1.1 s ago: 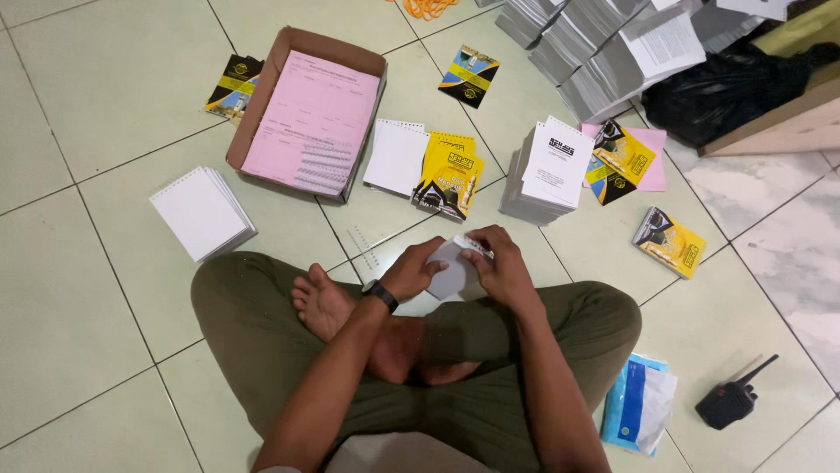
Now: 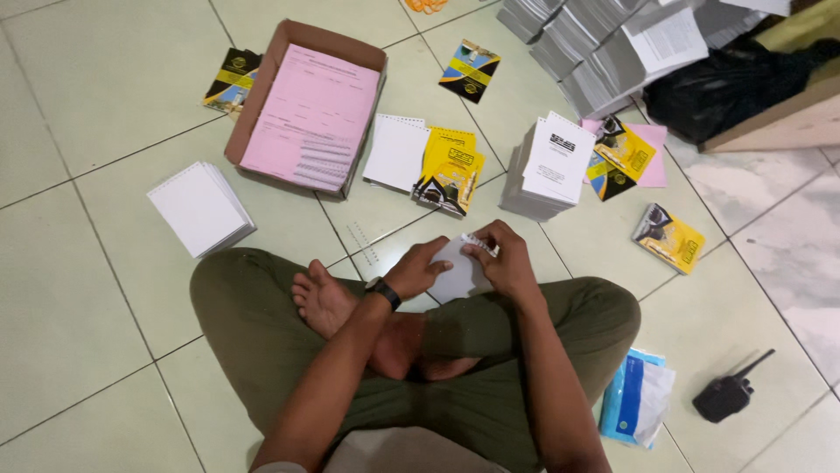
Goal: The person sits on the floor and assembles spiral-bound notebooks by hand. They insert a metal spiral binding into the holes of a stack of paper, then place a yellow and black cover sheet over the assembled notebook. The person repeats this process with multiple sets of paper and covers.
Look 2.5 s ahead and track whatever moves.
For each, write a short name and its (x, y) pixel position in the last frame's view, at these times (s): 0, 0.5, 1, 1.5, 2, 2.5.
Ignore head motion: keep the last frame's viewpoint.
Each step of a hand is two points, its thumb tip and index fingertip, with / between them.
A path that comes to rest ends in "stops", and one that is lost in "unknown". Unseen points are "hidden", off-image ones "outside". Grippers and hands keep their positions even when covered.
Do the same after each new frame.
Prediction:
white spiral-bound notebook: (459, 267) (455, 256) (451, 256) (449, 237) (435, 229) (276, 200)
left hand: (450, 261)/(449, 253) (444, 252)/(446, 245) (441, 251)/(443, 235) (438, 239)/(434, 222) (422, 235)/(417, 223) (258, 199)/(236, 183)
right hand: (463, 248)/(475, 238) (469, 252)/(476, 241) (464, 243)/(469, 232) (458, 236)/(485, 197) (445, 243)/(446, 240) (299, 218)/(305, 184)

